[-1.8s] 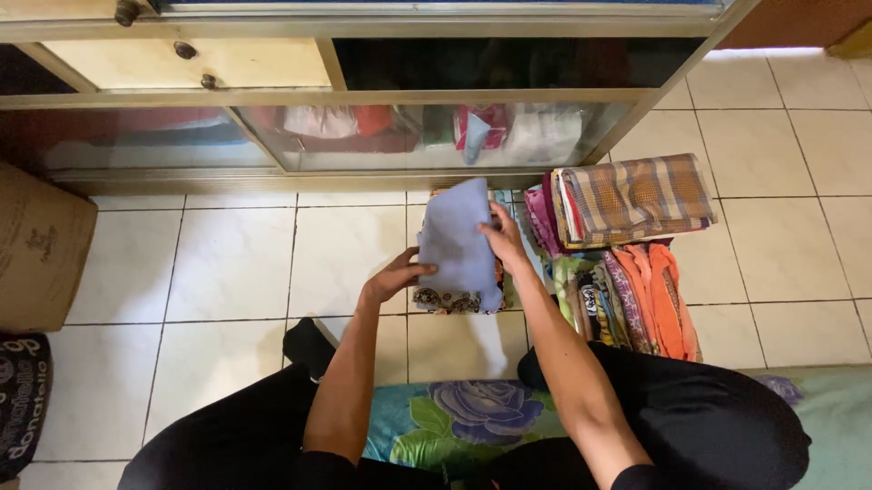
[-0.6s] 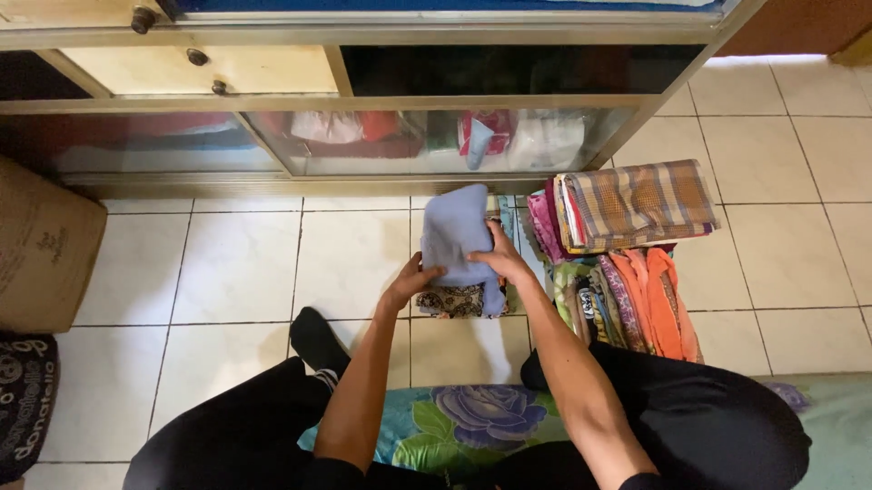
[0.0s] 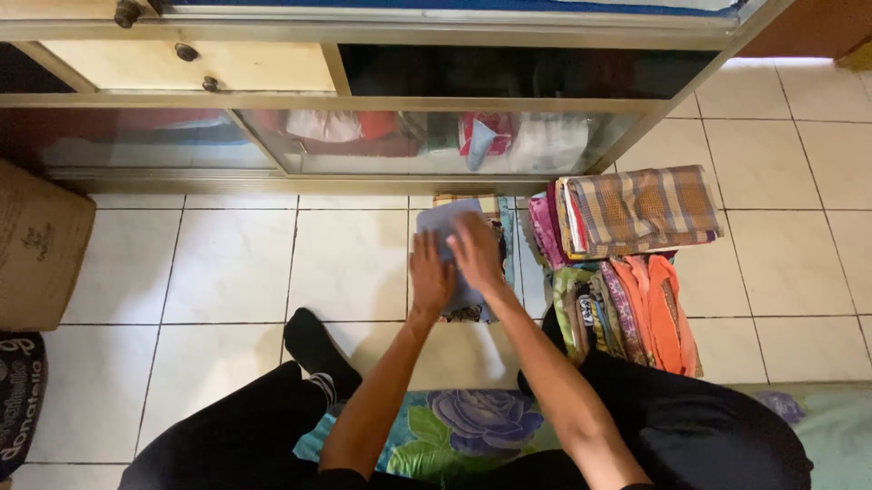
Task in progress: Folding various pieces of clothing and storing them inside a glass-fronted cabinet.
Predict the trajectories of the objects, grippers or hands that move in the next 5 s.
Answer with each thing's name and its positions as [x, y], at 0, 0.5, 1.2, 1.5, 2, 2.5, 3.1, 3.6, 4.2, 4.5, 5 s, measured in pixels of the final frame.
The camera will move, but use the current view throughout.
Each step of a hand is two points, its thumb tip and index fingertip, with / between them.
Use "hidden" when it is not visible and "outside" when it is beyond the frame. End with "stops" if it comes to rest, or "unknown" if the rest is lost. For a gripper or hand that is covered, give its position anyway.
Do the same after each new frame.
light blue folded cloth: [451, 246] [457, 252] [461, 250] [459, 252] [461, 253] [452, 258] [441, 218] [440, 229] [436, 203] [435, 181] [436, 160]
left hand: [452, 266]/[434, 229] [477, 276]/[456, 250] [467, 272]/[450, 241] [490, 258]/[478, 231] [457, 239]/[431, 225] [443, 279]/[424, 281] [441, 258]/[421, 239] [452, 256]/[430, 237] [449, 234]/[428, 197] [437, 236]/[411, 180] [439, 254]/[408, 170]
right hand: [448, 234]/[450, 218] [465, 242]/[469, 218] [475, 238]/[484, 219] [477, 242]/[484, 221] [473, 241]/[480, 219] [458, 258]/[488, 250] [457, 261]/[476, 237] [437, 254]/[455, 230] [453, 227]/[465, 191] [452, 227]/[467, 173] [453, 245]/[478, 163]

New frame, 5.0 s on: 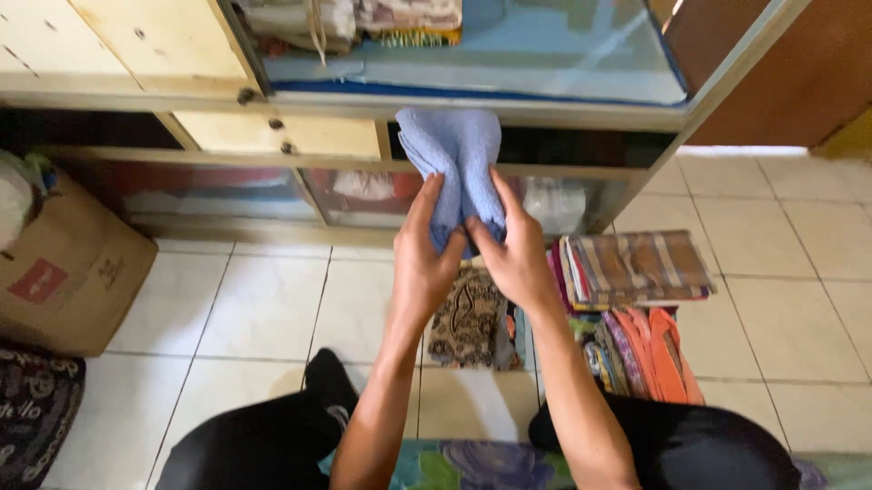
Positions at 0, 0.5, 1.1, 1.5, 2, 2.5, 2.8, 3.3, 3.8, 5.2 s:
light blue folded cloth: [455, 166] [448, 76] [432, 94] [429, 26] outside outside outside outside stops
left hand: [454, 233]/[436, 174] [423, 144]/[392, 105] [416, 138]/[387, 112] [410, 88]/[386, 50] [385, 11]/outside outside outside [393, 12]/[371, 5] [395, 26]/[382, 5] outside
right hand: [465, 224]/[482, 169] [466, 127]/[501, 101] [444, 137]/[477, 113] [445, 80]/[469, 44] outside [424, 8]/outside outside outside/[457, 5] [424, 24]/[445, 7] outside

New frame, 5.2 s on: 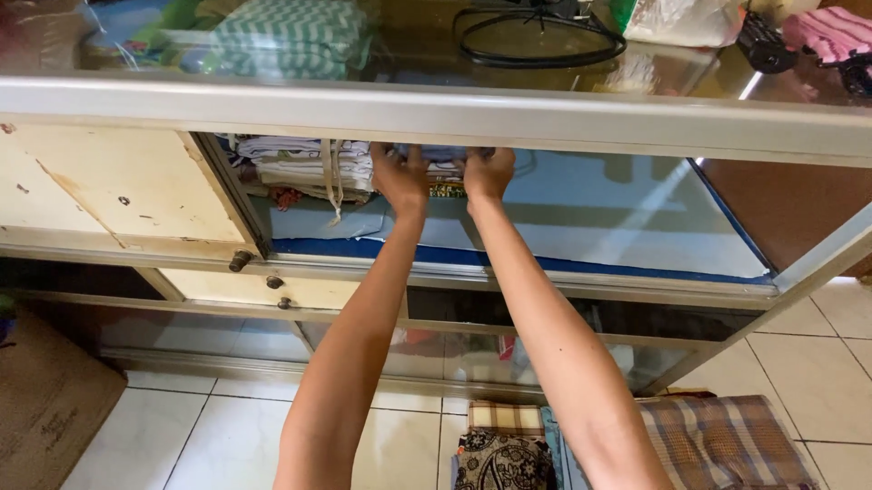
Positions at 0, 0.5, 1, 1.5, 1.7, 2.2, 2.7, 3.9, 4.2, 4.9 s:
brown and black paisley cloth: [504, 464] [504, 464] [504, 464] [504, 464] [504, 464] [504, 464] [504, 464] [504, 464] outside [469, 484]
left hand: [414, 135]/[394, 132] [414, 166]/[392, 168] [434, 174]/[429, 148] [412, 144]/[391, 127] [402, 146]/[387, 127] [396, 171]/[379, 153] [427, 263]/[434, 247] [515, 458]/[507, 441] outside/[494, 472] [411, 473]/[405, 459]
right hand: [473, 142]/[492, 125] [474, 166]/[491, 167] [471, 173]/[485, 145] [473, 150]/[496, 132] [474, 148]/[493, 127] [476, 165]/[487, 143] [500, 243]/[508, 213] [531, 426]/[523, 420] [509, 469]/[505, 462] [514, 485]/[519, 475]

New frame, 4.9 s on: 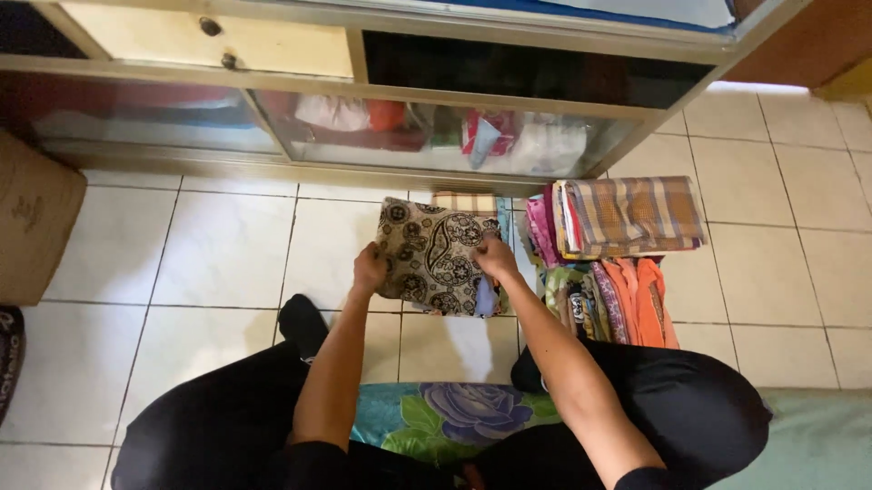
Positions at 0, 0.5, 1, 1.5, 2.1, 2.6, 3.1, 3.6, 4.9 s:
brown and black paisley cloth: [435, 256] [436, 262] [383, 261] [360, 265] [383, 259] [376, 253] [368, 252] [399, 215] [457, 251]
left hand: [383, 251]/[378, 243] [376, 269]/[372, 247] [329, 263]/[324, 250] [332, 270]/[303, 258] [347, 246]/[346, 231] [334, 270]/[320, 263] [317, 267]/[308, 269] [341, 214]/[340, 204] [501, 301]/[502, 266]
right hand: [473, 252]/[478, 247] [472, 257]/[490, 254] [480, 249]/[483, 257] [461, 268]/[471, 254] [458, 252]/[466, 243] [406, 281]/[402, 288] [404, 268]/[399, 282] [442, 211]/[453, 207] [524, 252]/[528, 268]

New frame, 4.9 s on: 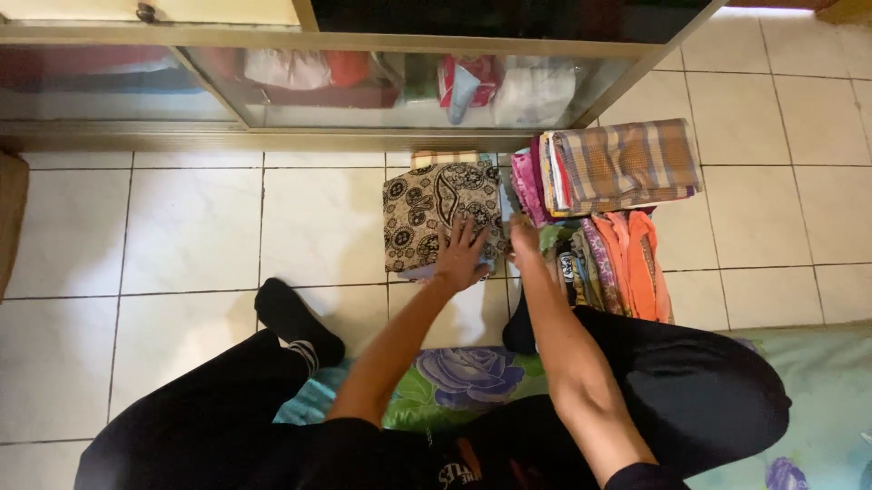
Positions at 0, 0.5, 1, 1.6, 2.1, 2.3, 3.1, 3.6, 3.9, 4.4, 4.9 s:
brown and black paisley cloth: [441, 215] [445, 218] [451, 206] [453, 215] [431, 205] [410, 204] [441, 188] [463, 221] [455, 226] stops
left hand: [490, 265]/[489, 228] [450, 241]/[448, 217] [407, 213]/[399, 208] [408, 243]/[391, 237] [392, 200]/[419, 207] [410, 204]/[404, 215] [424, 206]/[408, 190] [437, 233]/[429, 207] [418, 226]/[411, 211] [422, 225]/[418, 214] [419, 226]/[403, 210]
right hand: [512, 212]/[517, 227] [490, 224]/[499, 237] [496, 204]/[505, 206] [510, 233]/[517, 233] [434, 223]/[442, 191] [391, 268]/[410, 237] [462, 213]/[472, 192] [485, 212]/[491, 222] [477, 204]/[516, 173] [472, 205]/[481, 201] [479, 191]/[491, 176]

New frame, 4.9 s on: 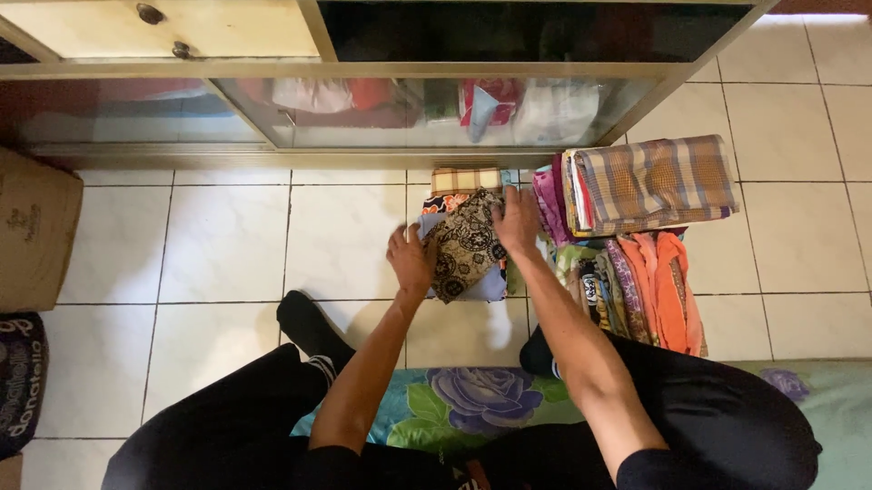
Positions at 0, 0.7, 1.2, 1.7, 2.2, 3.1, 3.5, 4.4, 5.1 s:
left hand: [433, 242]/[418, 225] [448, 254]/[411, 236] [436, 238]/[415, 219] [455, 259]/[444, 229] [424, 239]/[406, 217] [430, 231]/[427, 224] [429, 233]/[421, 218] [429, 240]/[402, 229] [483, 280]/[475, 232]
right hand: [493, 207]/[505, 192] [460, 228]/[480, 198] [482, 223]/[519, 216] [438, 242]/[439, 218] [473, 223]/[489, 202] [488, 209]/[495, 209] [468, 212]/[472, 204] [468, 228]/[501, 203] [472, 222]/[509, 215]

